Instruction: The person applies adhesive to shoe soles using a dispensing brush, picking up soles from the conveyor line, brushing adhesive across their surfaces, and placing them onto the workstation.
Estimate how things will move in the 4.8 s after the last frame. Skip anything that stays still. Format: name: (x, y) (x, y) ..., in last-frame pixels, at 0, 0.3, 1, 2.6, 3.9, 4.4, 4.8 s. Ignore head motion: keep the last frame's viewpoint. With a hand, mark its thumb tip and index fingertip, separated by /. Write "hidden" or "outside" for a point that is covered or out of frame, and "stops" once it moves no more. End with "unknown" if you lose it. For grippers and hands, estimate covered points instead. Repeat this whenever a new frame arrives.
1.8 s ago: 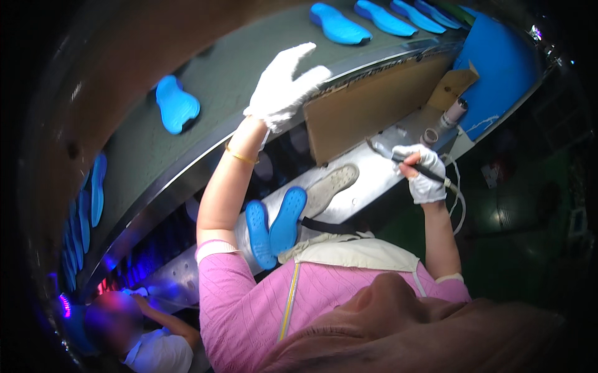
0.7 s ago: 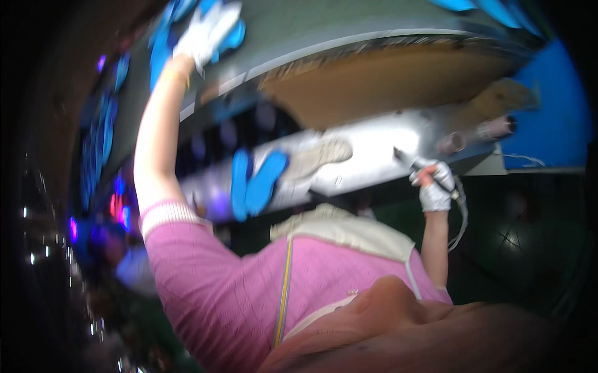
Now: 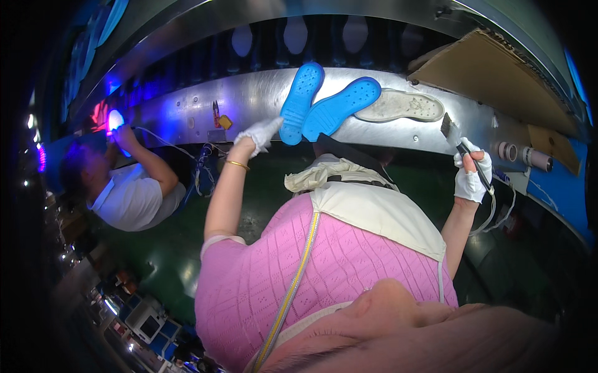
adhesive dispensing brush: (465, 152) (445, 147) (463, 165) (491, 203) (462, 150) (459, 154) (466, 156)
blue shoe sole: (301, 103) (299, 103) (263, 102) hidden hidden hidden hidden
blue shoe sole: (341, 107) (341, 107) (341, 107) hidden (340, 98) (335, 95) (312, 74)
left hand: (290, 116)/(281, 120) (279, 117)/(290, 119) (233, 129)/(242, 123) unknown
right hand: (466, 156)/(472, 153) (444, 152)/(453, 147) (460, 169)/(466, 165) (489, 197)/(493, 200) (462, 154)/(470, 150) stops

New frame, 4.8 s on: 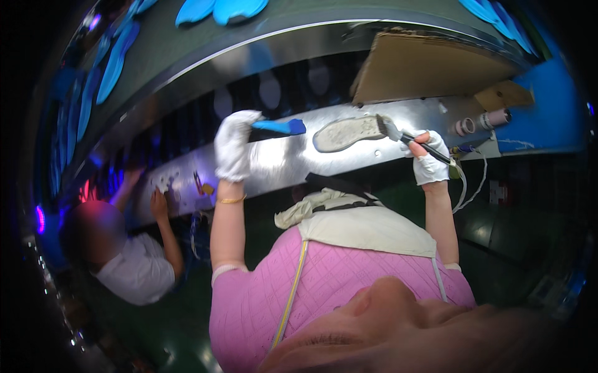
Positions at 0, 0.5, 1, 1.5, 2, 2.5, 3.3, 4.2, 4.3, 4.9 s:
adhesive dispensing brush: (416, 143) (430, 146) (404, 140) (395, 116) (389, 140) (376, 166) (376, 155) (385, 143) (376, 158) (391, 158)
blue shoe sole: (277, 126) (307, 136) (340, 147) (362, 141) (348, 138) (339, 143) (297, 80) (325, 71) (318, 65) (373, 99)
left hand: (243, 118)/(252, 121) (288, 29)/(280, 76) (309, 93)/(360, 101) (329, 106)/(363, 98) (316, 93)/(356, 94) (312, 94)/(360, 106) (247, 99)/(326, 51) (272, 75)/(366, 54) (260, 78)/(359, 45) (376, 74)/(378, 85)
right hand: (410, 146)/(417, 141) (427, 150)/(436, 145) (398, 148)/(405, 138) (386, 116)/(396, 113) (374, 142)/(386, 135) (366, 170)/(372, 163) (371, 159)/(377, 157) (376, 156)/(384, 150) (366, 167)/(374, 157) (380, 174)/(382, 166)

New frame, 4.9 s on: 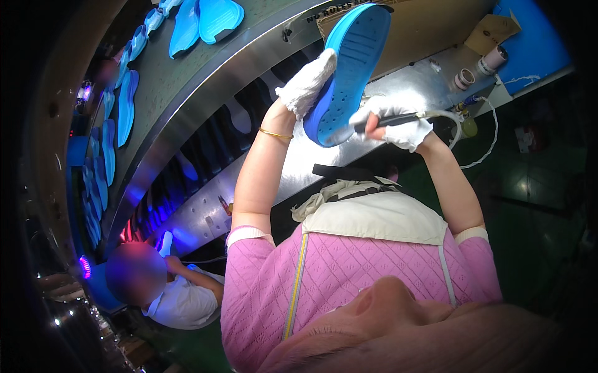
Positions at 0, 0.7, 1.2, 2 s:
adhesive dispensing brush: (374, 124) (382, 105) (403, 104) (379, 110)
blue shoe sole: (348, 76) (339, 87) (318, 107) (358, 109)
left hand: (332, 54)/(345, 62) (336, 54)/(346, 67) (296, 80)/(340, 80) (324, 85)/(357, 83)
right hand: (368, 142)/(367, 134) (378, 118)/(383, 114) (397, 105)/(404, 96) (372, 110)/(378, 98)

